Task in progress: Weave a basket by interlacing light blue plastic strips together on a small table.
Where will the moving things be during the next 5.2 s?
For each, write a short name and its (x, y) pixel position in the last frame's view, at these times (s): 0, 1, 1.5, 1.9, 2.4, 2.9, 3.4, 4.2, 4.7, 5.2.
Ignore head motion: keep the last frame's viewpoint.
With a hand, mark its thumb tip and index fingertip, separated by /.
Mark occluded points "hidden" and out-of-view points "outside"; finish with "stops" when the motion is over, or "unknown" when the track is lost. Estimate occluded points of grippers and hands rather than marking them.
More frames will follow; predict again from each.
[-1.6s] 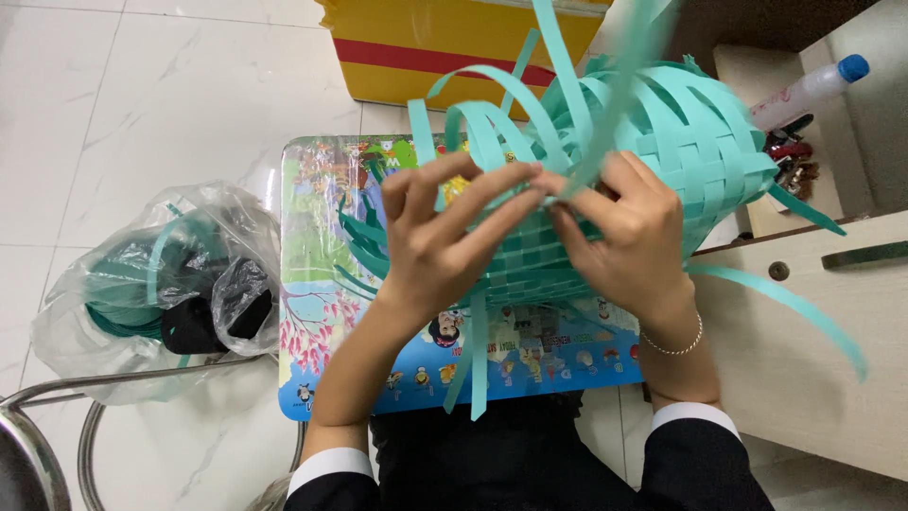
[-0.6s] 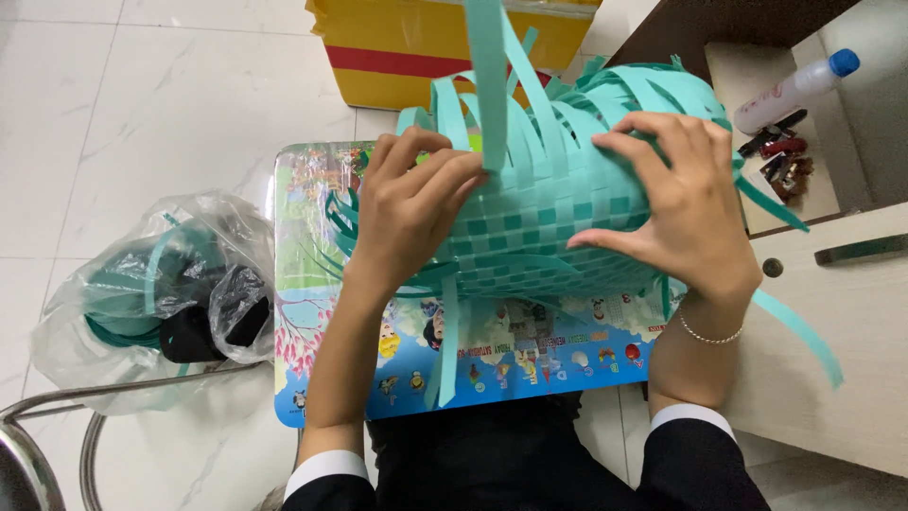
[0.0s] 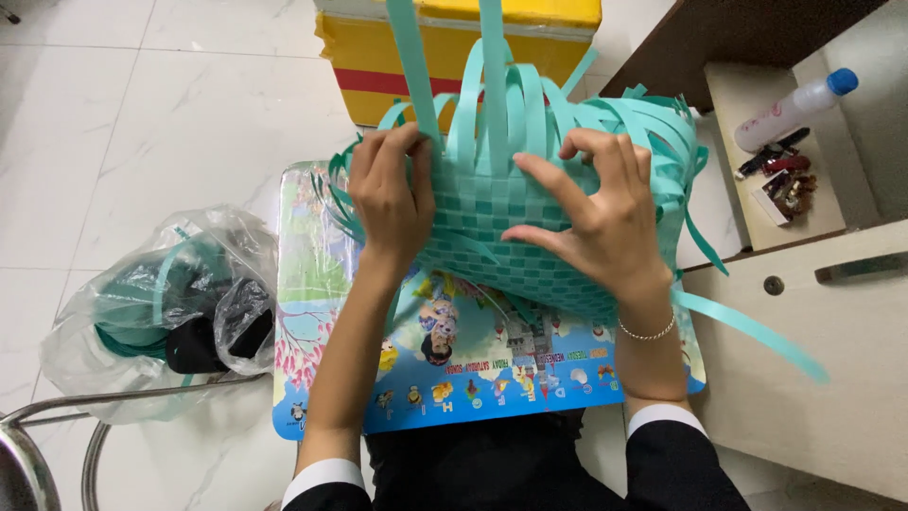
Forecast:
light blue woven plastic basket: (525, 206) (543, 201) (544, 207) (538, 209) (536, 196) (535, 185) (530, 184) (537, 206) (549, 195) (574, 193)
left hand: (419, 140)/(425, 129) (408, 155)/(412, 150) (407, 192)/(417, 186) (413, 193)/(420, 187) (432, 155)/(434, 148) (430, 136)/(431, 130) (452, 185)/(452, 180) (377, 195)/(434, 178) (455, 231)/(443, 222) (479, 237)/(473, 255)
right hand: (497, 237)/(525, 157) (596, 227)/(651, 194) (611, 237)/(673, 136) (610, 245)/(665, 144) (612, 229)/(684, 153) (612, 188)/(667, 125) (540, 257)/(534, 241) (466, 259)/(464, 256) (476, 235)/(472, 221) (505, 232)/(514, 238)

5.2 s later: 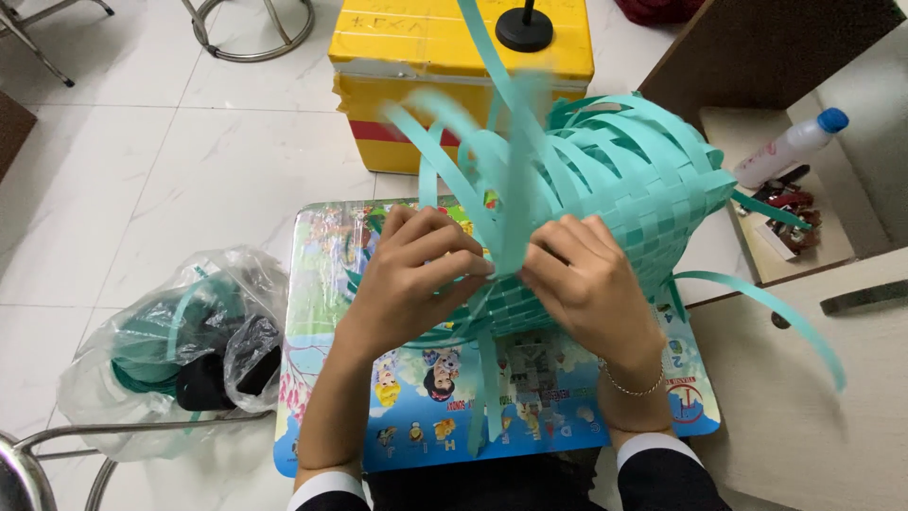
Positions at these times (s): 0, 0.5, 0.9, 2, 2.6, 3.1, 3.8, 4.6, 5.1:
light blue woven plastic basket: (575, 220) (581, 219) (586, 218) (585, 218) (587, 216) (590, 215) (579, 216) (557, 218) (528, 215)
left hand: (488, 262)/(483, 277) (498, 276)/(480, 296) (505, 257)/(504, 264) (495, 253)/(525, 251) (493, 235)/(503, 225) (514, 262)/(501, 257) (477, 278)/(411, 249) (471, 249)/(478, 226) (391, 203)/(388, 197)
right hand: (512, 257)/(521, 262) (516, 260)/(512, 237) (517, 249)/(517, 226) (520, 246)/(525, 229) (520, 252)/(505, 221) (516, 267)/(510, 248) (525, 263)/(532, 261) (544, 245)/(546, 216) (620, 230)/(651, 137)

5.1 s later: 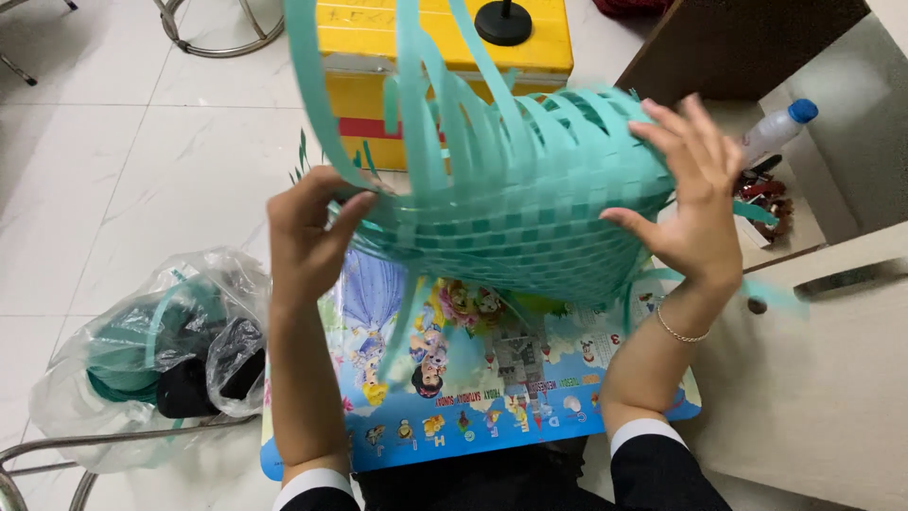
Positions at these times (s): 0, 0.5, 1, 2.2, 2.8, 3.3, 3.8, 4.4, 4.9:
light blue woven plastic basket: (511, 206) (499, 209) (488, 209) (476, 218) (483, 216) (478, 218) (477, 216) (480, 226) (480, 233)
left hand: (373, 197)/(370, 191) (342, 171)/(342, 152) (364, 183)/(344, 153) (511, 261)/(481, 195) (507, 279)/(489, 209) (500, 295)/(490, 219) (504, 300)/(497, 223) (502, 295)/(484, 230) (482, 270)/(456, 252)
right hand: (601, 219)/(629, 127) (569, 212)/(616, 152) (549, 200)/(580, 166) (544, 212)/(567, 187) (619, 177)/(614, 168) (604, 194)/(605, 170) (633, 194)/(622, 151) (826, 199)/(800, 220) (778, 195)/(724, 202)

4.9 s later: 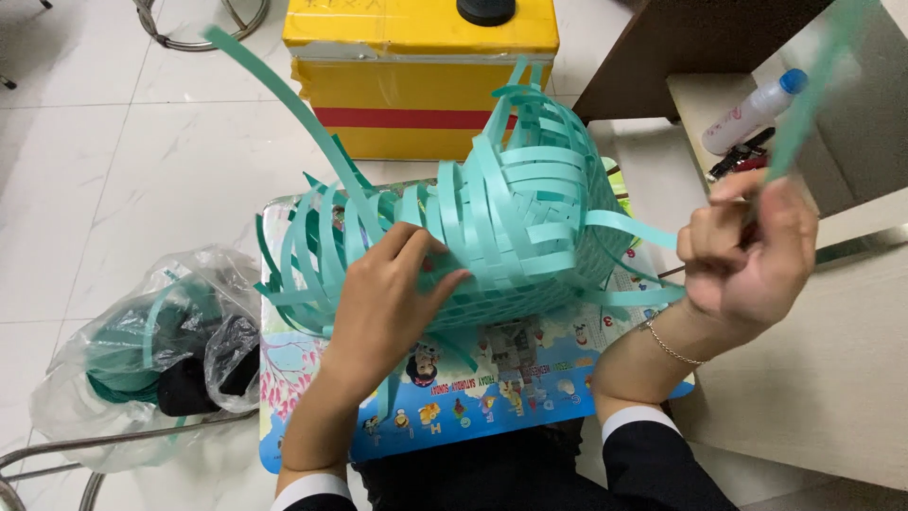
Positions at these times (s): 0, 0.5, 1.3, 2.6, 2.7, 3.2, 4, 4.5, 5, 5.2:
light blue woven plastic basket: (461, 238) (449, 255) (448, 249) (459, 249) (456, 247) (449, 244) (454, 244) (453, 250) stops
left hand: (467, 276)/(438, 258) (489, 247)/(472, 215) (495, 235)/(491, 209) (486, 226)/(475, 200) (495, 232)/(490, 202) (512, 248)/(501, 237) (512, 248)/(508, 233) (513, 238)/(483, 233) (468, 254)/(448, 284) (456, 273)/(436, 301)
right hand: (779, 190)/(721, 198) (641, 220)/(625, 205) (533, 258)/(538, 186) (524, 269)/(528, 256) (534, 265)/(541, 255) (550, 237)/(578, 246) (527, 251)/(568, 226) (605, 280)/(624, 240) (508, 256)/(480, 232) (491, 264)/(464, 242)

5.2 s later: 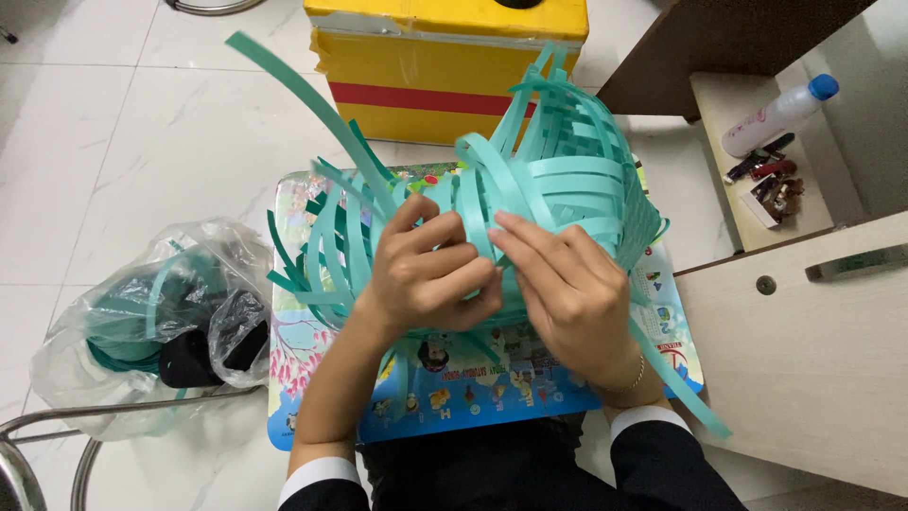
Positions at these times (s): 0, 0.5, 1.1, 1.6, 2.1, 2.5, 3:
light blue woven plastic basket: (475, 234) (475, 234) (475, 231) (483, 235) (498, 233) (503, 233) (486, 233)
left hand: (484, 255)/(461, 283) (455, 279)/(444, 282) (525, 269)/(528, 248) (508, 213)/(507, 171) (515, 210)/(498, 225) (510, 223)/(504, 221) (501, 206)/(513, 177)
right hand: (518, 249)/(493, 224) (512, 243)/(500, 235) (558, 234)/(547, 217) (547, 247)/(533, 227) (538, 253)/(528, 234) (534, 255)/(525, 235) (564, 253)/(573, 241)

